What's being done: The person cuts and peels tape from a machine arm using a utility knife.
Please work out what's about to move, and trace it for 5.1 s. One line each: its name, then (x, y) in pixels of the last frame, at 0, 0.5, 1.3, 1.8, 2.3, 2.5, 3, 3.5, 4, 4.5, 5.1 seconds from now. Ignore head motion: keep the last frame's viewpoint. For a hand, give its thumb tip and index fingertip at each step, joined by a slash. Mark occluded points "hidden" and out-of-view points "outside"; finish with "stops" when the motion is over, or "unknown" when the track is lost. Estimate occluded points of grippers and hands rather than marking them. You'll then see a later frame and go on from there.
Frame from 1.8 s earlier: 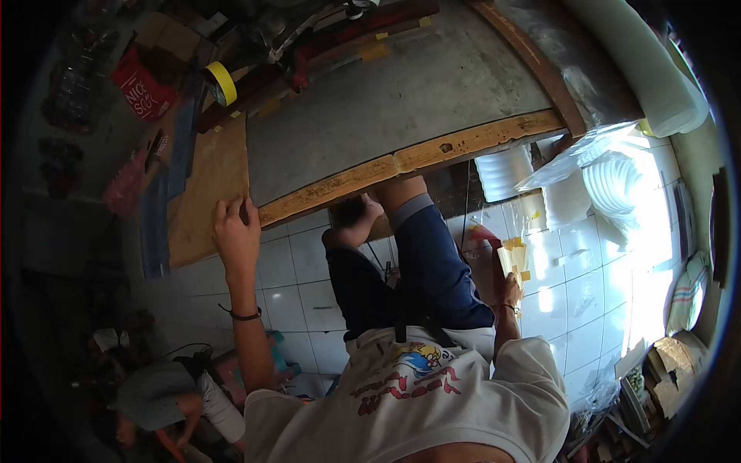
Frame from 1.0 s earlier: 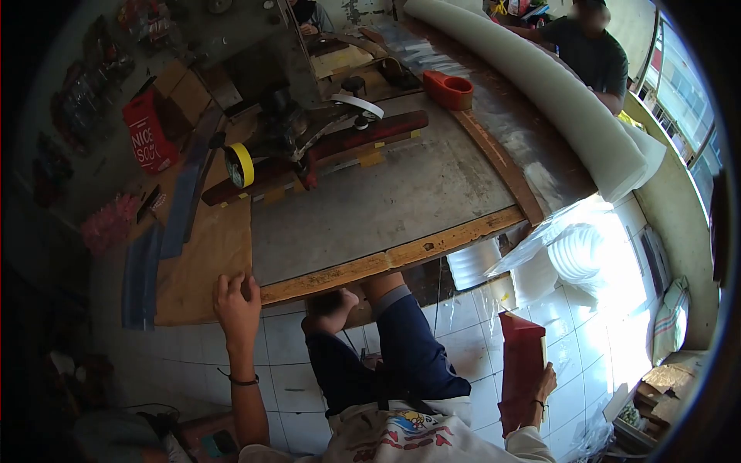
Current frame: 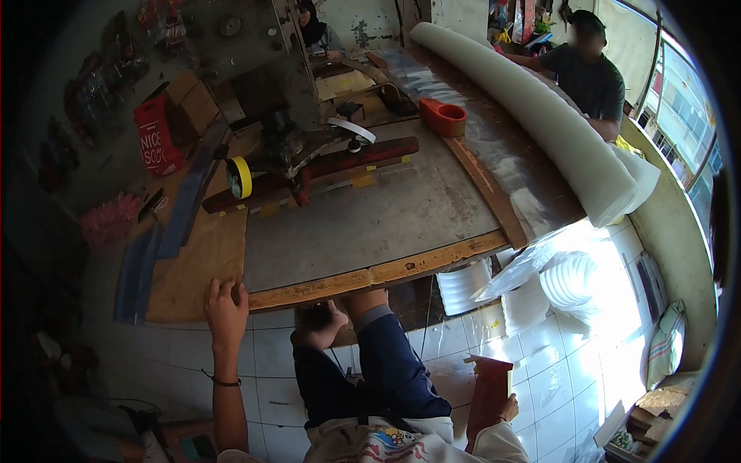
flat red board with yellow tape: (489, 397) (500, 375) (476, 363) stops
left hand: (240, 286)/(231, 281) (240, 285)/(232, 282) (237, 289)/(233, 280) (232, 286)/(233, 277) (233, 286)/(235, 277) (234, 287)/(234, 277) (191, 247)/(192, 244) (229, 187)/(230, 184) (200, 297)/(201, 294) stops
right hand: (510, 396)/(511, 398) (507, 404)/(509, 403) (431, 334)/(424, 334) (371, 327)/(395, 305) (372, 326)/(396, 304) (371, 327)/(395, 304) (375, 324)/(400, 302) stops

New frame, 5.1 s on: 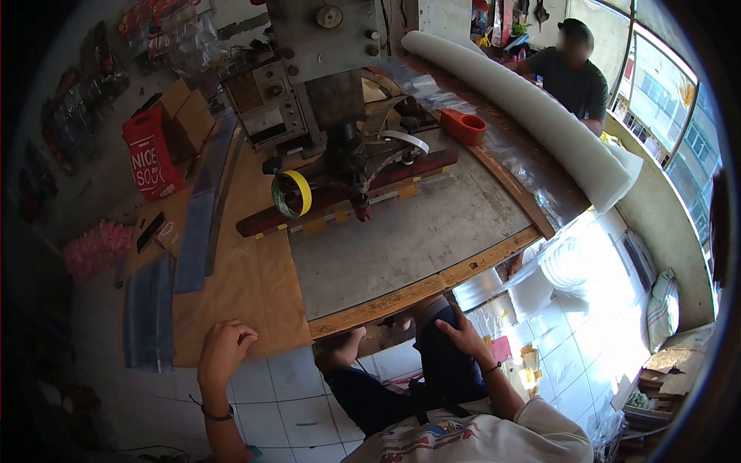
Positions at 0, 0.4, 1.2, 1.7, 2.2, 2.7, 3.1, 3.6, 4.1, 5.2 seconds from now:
left hand: (255, 340)/(252, 336) (255, 338)/(253, 334) (259, 327)/(251, 334) (254, 321)/(248, 334) stops
right hand: (437, 323)/(450, 302) (437, 323)/(451, 301) (434, 343)/(448, 311) (439, 342)/(453, 310) (446, 340)/(459, 311) (445, 340)/(458, 310) (445, 340)/(458, 310) (445, 340)/(459, 310) (440, 336)/(454, 310) (453, 240)/(450, 235)

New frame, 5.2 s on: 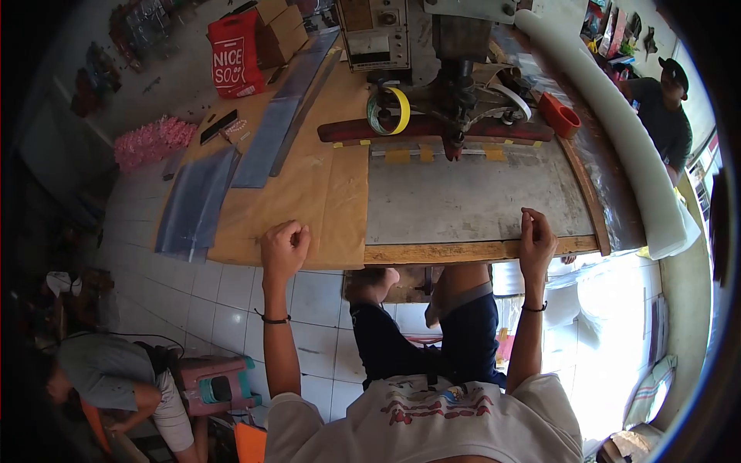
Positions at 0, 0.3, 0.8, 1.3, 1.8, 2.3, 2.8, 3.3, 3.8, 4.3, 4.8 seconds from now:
left hand: (306, 227)/(296, 240) (307, 227)/(296, 240) (310, 227)/(300, 238) (322, 144)/(322, 142) (336, 131)/(334, 128) (311, 211)/(309, 207) (315, 195)/(312, 182) (332, 179)/(338, 163) (333, 179)/(337, 163) (333, 184)/(333, 165) (337, 200)/(333, 178)

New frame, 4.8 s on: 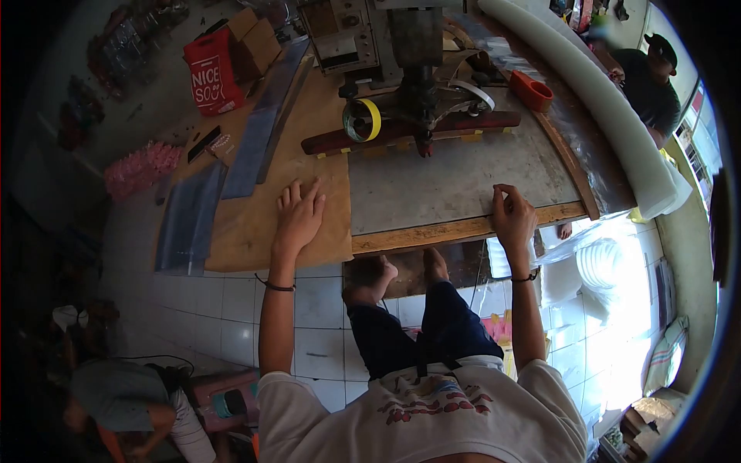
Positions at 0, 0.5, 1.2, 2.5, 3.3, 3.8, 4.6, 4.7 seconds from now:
left hand: (322, 198)/(316, 179) (321, 213)/(314, 194) (301, 199)/(298, 187) (300, 143)/(301, 141) (296, 190)/(295, 170) (288, 199)/(287, 178) (281, 218)/(280, 198) (281, 219)/(280, 199)
right hand: (497, 191)/(498, 189) (462, 186)/(459, 194) (329, 254)/(326, 226) (335, 224)/(335, 219) (332, 199)/(337, 200) (294, 186)/(299, 192) (305, 183)/(315, 186) (304, 238)/(318, 248)

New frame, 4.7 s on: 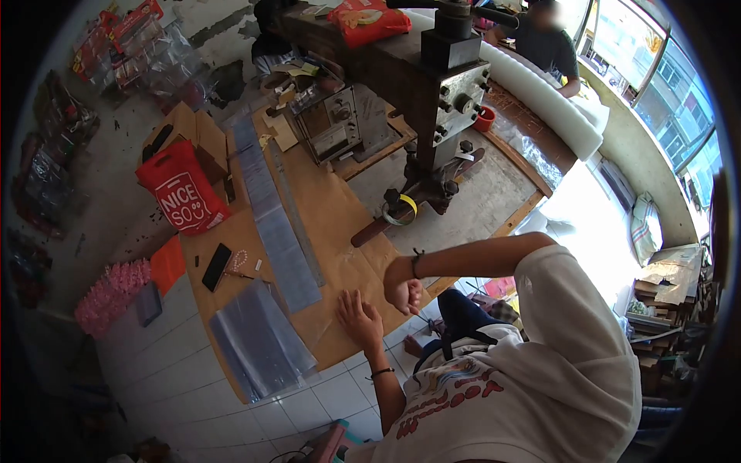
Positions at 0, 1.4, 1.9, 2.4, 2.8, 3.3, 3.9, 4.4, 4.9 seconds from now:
right hand: (405, 309)/(417, 310) (387, 249)/(384, 246) (394, 242)/(379, 231) (393, 255)/(375, 237) (396, 245)/(380, 230) (396, 248)/(378, 231) (398, 249)/(383, 232) (393, 252)/(373, 235) (399, 247)/(383, 229)

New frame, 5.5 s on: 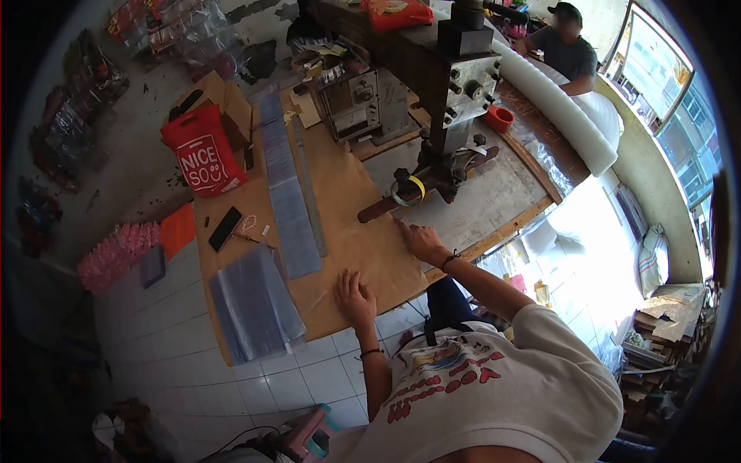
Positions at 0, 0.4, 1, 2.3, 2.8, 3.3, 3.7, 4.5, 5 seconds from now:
right hand: (411, 238)/(397, 217) (409, 237)/(396, 216) (423, 242)/(413, 230) (478, 219)/(475, 215) (479, 218)/(476, 216) (480, 219)/(477, 216) (478, 219)/(477, 215) (476, 229)/(482, 218) (477, 233)/(480, 229)

